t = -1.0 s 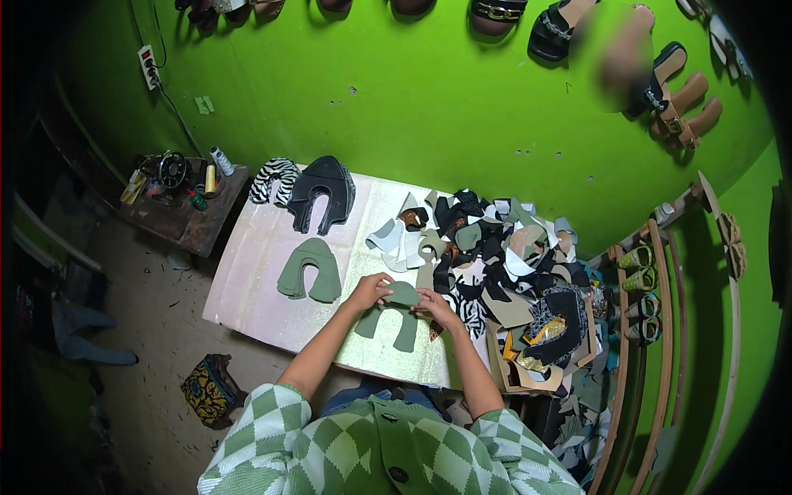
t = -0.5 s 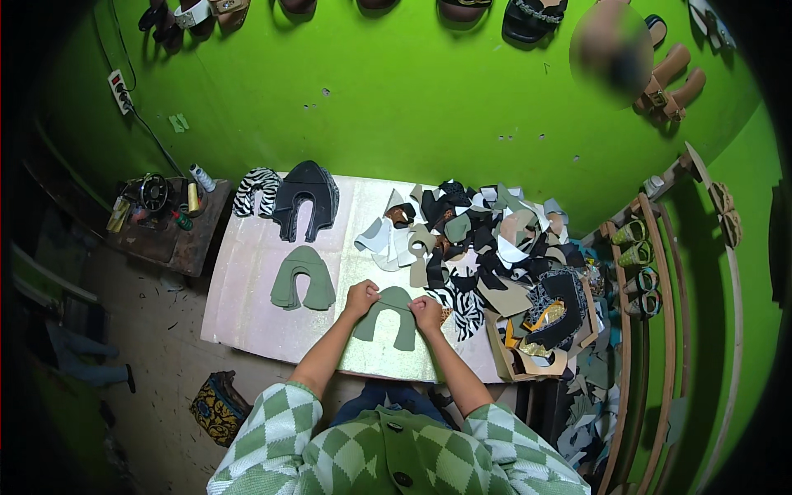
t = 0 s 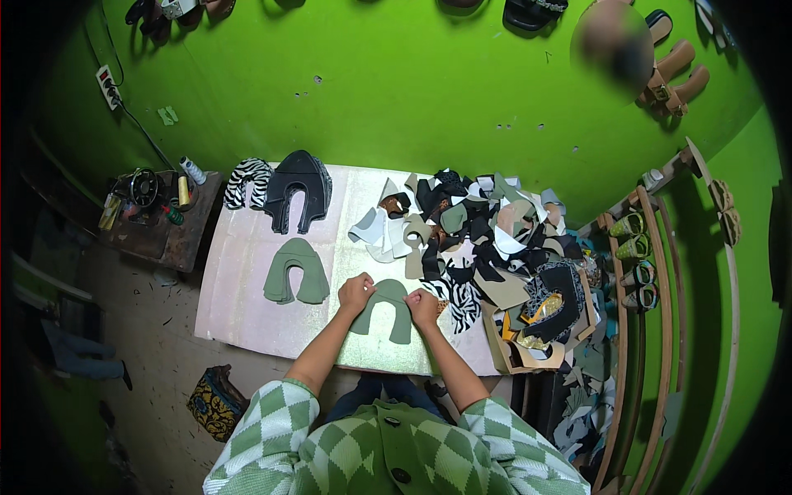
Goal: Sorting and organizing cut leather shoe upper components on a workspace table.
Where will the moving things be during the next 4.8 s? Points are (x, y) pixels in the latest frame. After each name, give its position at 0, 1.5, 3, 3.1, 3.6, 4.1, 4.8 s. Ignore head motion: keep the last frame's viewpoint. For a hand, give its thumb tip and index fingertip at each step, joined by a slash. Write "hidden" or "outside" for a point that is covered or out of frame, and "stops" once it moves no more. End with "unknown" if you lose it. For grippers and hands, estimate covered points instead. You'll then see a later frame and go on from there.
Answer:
green U-shaped leather shoe upper: (387, 295) (386, 295) (387, 295) (388, 294) (387, 295) (360, 287) (295, 258)
left hand: (375, 289)/(369, 284) (366, 293)/(363, 288) (375, 293)/(373, 290) (375, 294)/(374, 291) (375, 296)/(368, 294) (342, 289)/(341, 285) (284, 261)/(283, 260)
right hand: (404, 297)/(410, 299) (407, 302)/(410, 301) (404, 308)/(389, 298) (404, 311)/(395, 300) (399, 303)/(409, 300) (383, 290)/(384, 290) (323, 263)/(326, 264)

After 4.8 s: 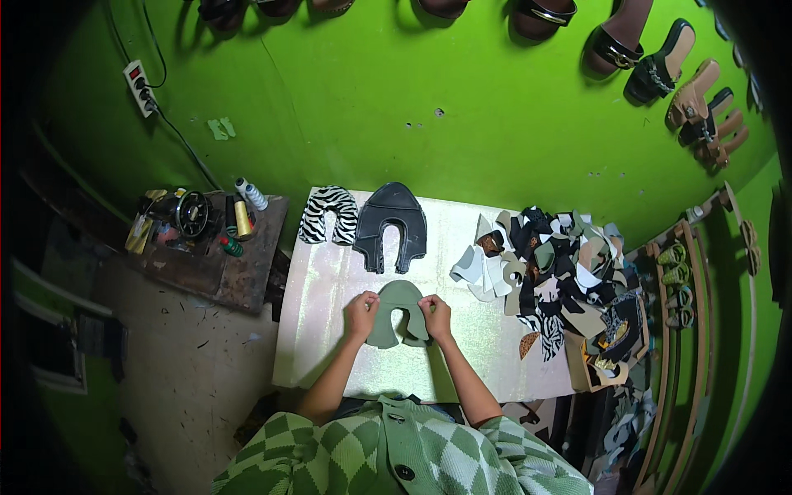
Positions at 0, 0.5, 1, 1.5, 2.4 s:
left hand: (378, 299)/(375, 298) (381, 300)/(378, 295) (401, 327)/(395, 300) (396, 322)/(392, 297) (479, 304)/(476, 289)
right hand: (421, 301)/(423, 301) (424, 304)/(427, 300) (404, 324)/(406, 301) (407, 318)/(405, 298) (515, 276)/(515, 267)

